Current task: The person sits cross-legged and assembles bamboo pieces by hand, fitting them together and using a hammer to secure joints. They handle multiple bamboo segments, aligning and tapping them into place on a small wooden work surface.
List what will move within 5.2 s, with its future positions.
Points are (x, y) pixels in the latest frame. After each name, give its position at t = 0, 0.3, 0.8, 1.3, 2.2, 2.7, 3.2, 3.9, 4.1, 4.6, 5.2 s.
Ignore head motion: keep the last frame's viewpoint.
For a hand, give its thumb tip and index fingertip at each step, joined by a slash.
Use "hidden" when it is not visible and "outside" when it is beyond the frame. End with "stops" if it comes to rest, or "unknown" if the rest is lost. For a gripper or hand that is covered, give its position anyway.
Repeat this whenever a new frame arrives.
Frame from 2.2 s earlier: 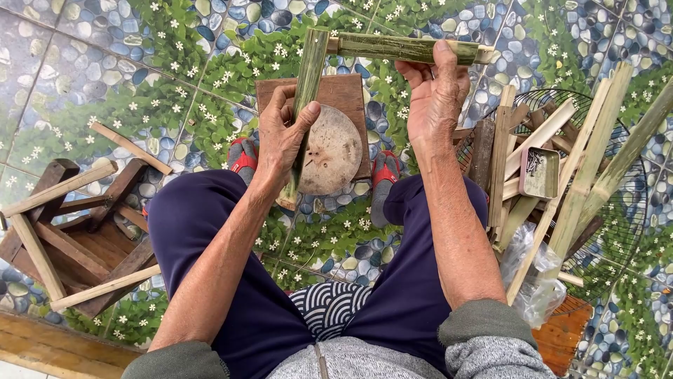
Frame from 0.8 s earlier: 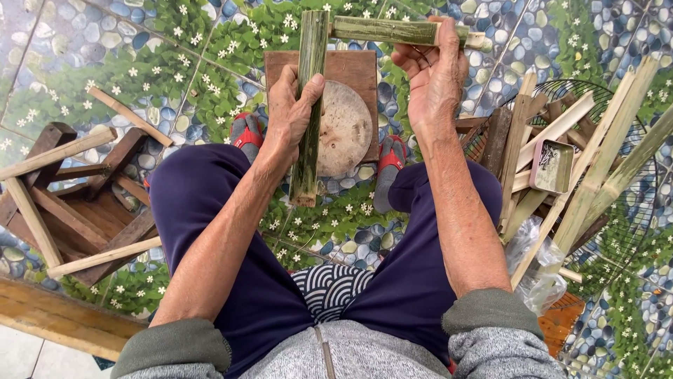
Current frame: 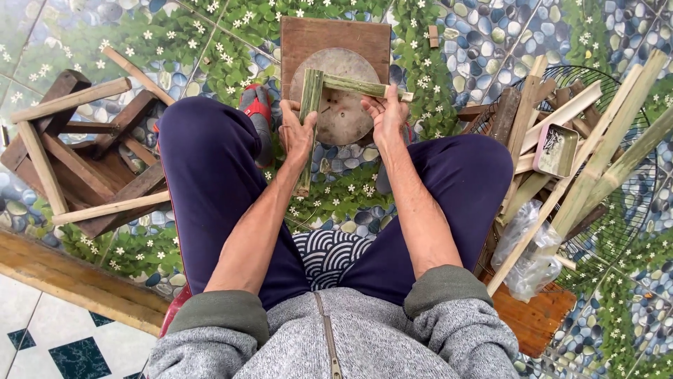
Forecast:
claw hammer with dark wooden handle: (503, 124) (503, 124) (503, 124) (503, 124) (494, 139) (549, 183) (482, 293) (518, 295) (538, 265) (376, 172) (483, 241)
left hand: (314, 110)/(298, 105) (311, 115)/(295, 113) (317, 115)/(300, 117) (318, 134)/(310, 131) (309, 132)/(311, 146) stops
right hand: (394, 83)/(383, 91) (386, 82)/(380, 99) (330, 136)/(333, 146) (309, 180)/(308, 181) (494, 162)/(493, 149) (523, 168)/(528, 175) (496, 288)/(487, 265) (530, 275)/(519, 256) (559, 246)/(548, 211) (364, 153)/(363, 141) (472, 215)/(475, 222)

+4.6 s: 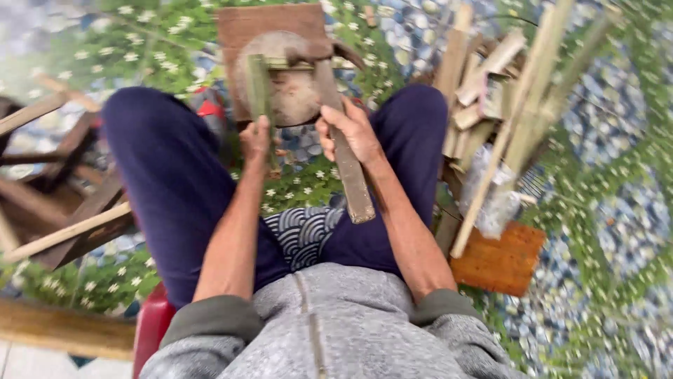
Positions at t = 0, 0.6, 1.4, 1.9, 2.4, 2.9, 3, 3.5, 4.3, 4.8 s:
wide green split bamboo slat: (263, 114) (264, 114) (266, 113) (260, 84) outside outside outside outside outside outside
green bamboo piece with notched ends: (300, 65) (300, 65) (300, 65) (290, 59) outside outside outside outside outside outside
claw hammer with dark wooden handle: (339, 128) (453, 183) hidden hidden hidden hidden hidden hidden hidden hidden
left hand: (266, 118)/(271, 131) (265, 115)/(273, 128) (268, 116)/(276, 128) (255, 69)/(268, 88) outside outside outside outside outside outside
right hand: (322, 110)/(320, 100) (438, 162)/(443, 170) (307, 77)/(293, 46) (318, 60)/(290, 24) outside outside outside outside outside outside

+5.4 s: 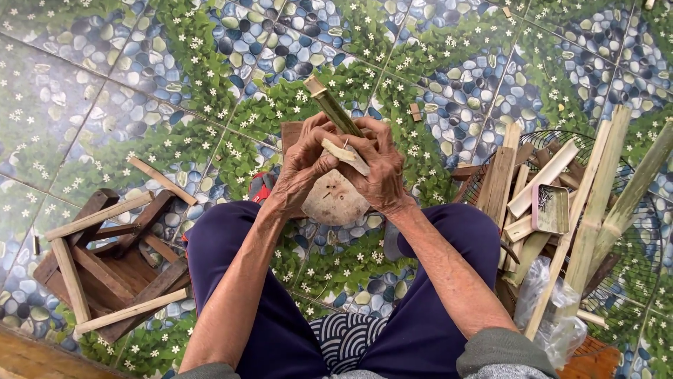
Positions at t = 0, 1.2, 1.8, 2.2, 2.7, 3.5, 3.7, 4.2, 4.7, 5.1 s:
wide green split bamboo slat: (346, 159) (376, 141) (361, 153) (362, 152) (360, 153) (359, 152) (357, 153) (348, 156) (580, 280) (580, 291)
green bamboo piece with notched ends: (336, 114) (272, 109) (270, 108) (266, 108) (266, 109) (264, 109) stops
left hand: (336, 158)/(340, 149) (243, 119)/(241, 109) (243, 117)/(241, 109) (241, 118)/(233, 108) (241, 118)/(237, 109) (241, 118)/(239, 111) (241, 117)/(239, 111) (246, 118)/(243, 114) stops
right hand: (330, 159)/(340, 135) (384, 125)/(366, 143) (363, 129)/(347, 152) (361, 132)/(348, 152) (359, 132)/(348, 153) (358, 133)/(346, 153) (357, 135)/(346, 153) (345, 145)/(348, 153) (369, 195)/(356, 196) (379, 172)/(362, 178)

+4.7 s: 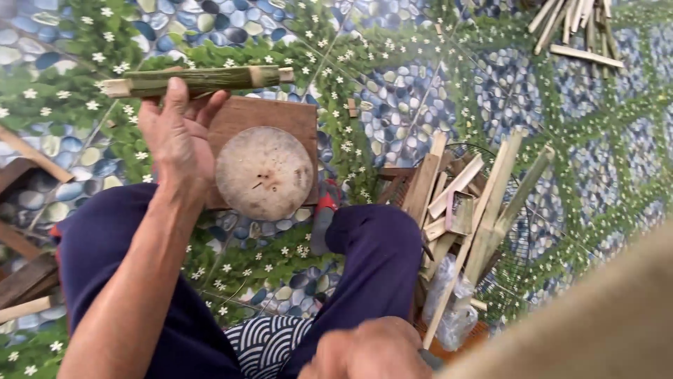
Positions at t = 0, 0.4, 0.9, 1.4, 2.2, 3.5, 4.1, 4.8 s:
wide green split bamboo slat: (589, 321) (594, 336) (580, 327) (407, 118) (344, 125) (309, 137) (310, 132) (313, 134)
green bamboo piece with notched ends: (197, 81) (200, 82) (210, 86) (238, 84) (260, 150) (209, 128) (212, 129) (214, 131)
left hand: (174, 79)/(165, 74) (176, 79)/(170, 75) (184, 82)/(179, 79) (206, 83)/(208, 70) (310, 145)/(301, 126) (279, 128)/(279, 103) (285, 129)/(281, 105) (288, 133)/(283, 113)
right hand: (355, 207)/(332, 204) (368, 180)/(343, 184) (429, 204)/(404, 213) (360, 113)/(367, 92) (310, 131)/(307, 131) (304, 145)/(306, 130) (306, 138)/(307, 130) (314, 135)/(314, 123)

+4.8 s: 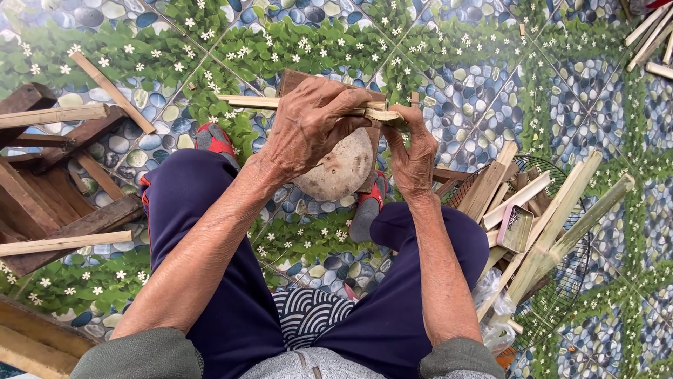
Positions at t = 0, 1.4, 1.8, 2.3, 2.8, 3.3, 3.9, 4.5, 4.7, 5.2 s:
wide green split bamboo slat: (387, 121) (427, 116) (400, 144) (412, 144) (405, 153) (414, 146) (431, 142) (408, 140) (387, 118) (378, 120)
green bamboo piece with notched ends: (302, 104) (302, 92) (327, 116) (344, 106) (336, 76) (357, 75) (374, 60) (337, 60) (333, 60) (336, 67)
left hand: (370, 117)/(370, 96) (356, 81)/(344, 66) (384, 127)/(387, 112) (385, 116)/(380, 98) (317, 51)/(327, 39) (358, 86)/(364, 64) (371, 113)/(358, 126) (346, 79)/(350, 64) (340, 69)/(342, 50) (338, 73)/(344, 50)
right hand: (387, 123)/(390, 110) (441, 106)/(448, 92) (387, 111)/(393, 104) (405, 112)/(408, 121) (399, 120)/(401, 119) (403, 122)/(395, 102) (425, 105)/(422, 108) (382, 115)/(380, 115) (390, 133)/(370, 114) (379, 136)/(356, 120)

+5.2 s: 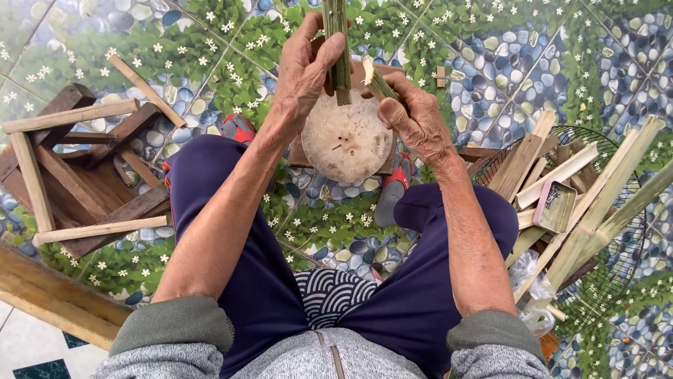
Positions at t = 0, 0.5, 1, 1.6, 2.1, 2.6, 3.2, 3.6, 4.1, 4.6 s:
wide green split bamboo slat: (384, 91) (388, 91) (375, 114) (376, 120) (388, 127) (436, 100) (423, 108) (419, 118) (418, 97) (385, 115)
green bamboo piece with notched ends: (336, 37) (346, 41) (334, 51) (335, 52) (333, 58) (384, 56) (390, 75) (381, 80) (345, 71) (330, 60)
left hand: (338, 42)/(344, 18) (352, 51)/(352, 42) (336, 42)/(336, 42) (337, 39)/(328, 41) (333, 35)/(325, 40) (363, 88)/(365, 84) (380, 91)/(385, 70) (358, 101)/(358, 81) (327, 91)/(329, 68) (318, 74)/(316, 65)
right hand: (384, 106)/(363, 93) (384, 106)/(369, 75) (366, 125)/(360, 106) (363, 111)/(347, 108) (372, 96)/(355, 92) (424, 65)/(419, 48) (411, 72)/(406, 67) (422, 66)/(413, 77) (430, 74)/(420, 69) (377, 102)/(369, 110)

